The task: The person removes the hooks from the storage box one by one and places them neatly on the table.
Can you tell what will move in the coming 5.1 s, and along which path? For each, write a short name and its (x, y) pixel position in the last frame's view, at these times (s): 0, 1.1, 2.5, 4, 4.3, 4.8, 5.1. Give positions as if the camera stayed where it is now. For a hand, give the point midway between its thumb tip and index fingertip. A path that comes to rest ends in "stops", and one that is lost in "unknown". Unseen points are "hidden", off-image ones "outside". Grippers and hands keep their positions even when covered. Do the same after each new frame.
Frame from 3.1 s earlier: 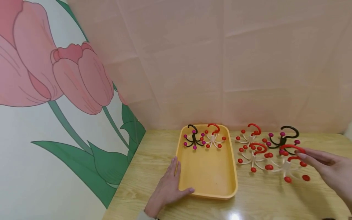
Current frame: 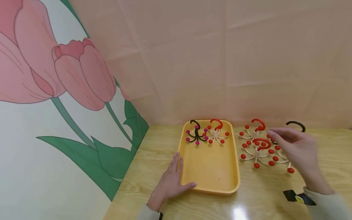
white multi-prong hook with red top and red beads: (216, 133) (216, 133) (215, 130) (235, 140) (254, 151) (269, 168) (269, 173)
right hand: (277, 133) (226, 119) (225, 120) (254, 126) (266, 135) (281, 152) (280, 158)

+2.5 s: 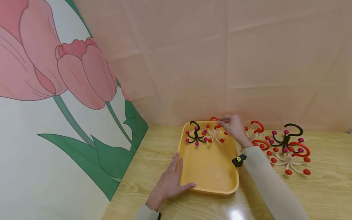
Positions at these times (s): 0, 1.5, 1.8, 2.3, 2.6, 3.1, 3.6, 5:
white multi-prong hook with red top and red beads: (215, 131) (235, 140) (253, 152) (267, 169) (267, 174) (263, 175) stops
right hand: (224, 121) (253, 127) (265, 136) (279, 153) (278, 159) (277, 162) (277, 162) (237, 140)

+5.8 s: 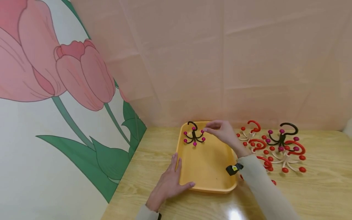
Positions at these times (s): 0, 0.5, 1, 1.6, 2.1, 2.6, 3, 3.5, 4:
black multi-prong hook with magenta beads: (194, 134) (194, 134) (194, 134) (194, 134) (193, 133) (196, 131) (198, 129) (212, 130) (232, 133)
right hand: (211, 128) (204, 127) (202, 129) (200, 129) (199, 127) (203, 124) (208, 121) (225, 121) (251, 123)

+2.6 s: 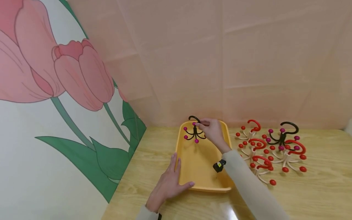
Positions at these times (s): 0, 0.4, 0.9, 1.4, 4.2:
black multi-prong hook with magenta beads: (195, 131) (198, 129) (211, 130) (231, 133) hidden
right hand: (203, 123) (208, 121) (225, 120) (250, 123) unknown

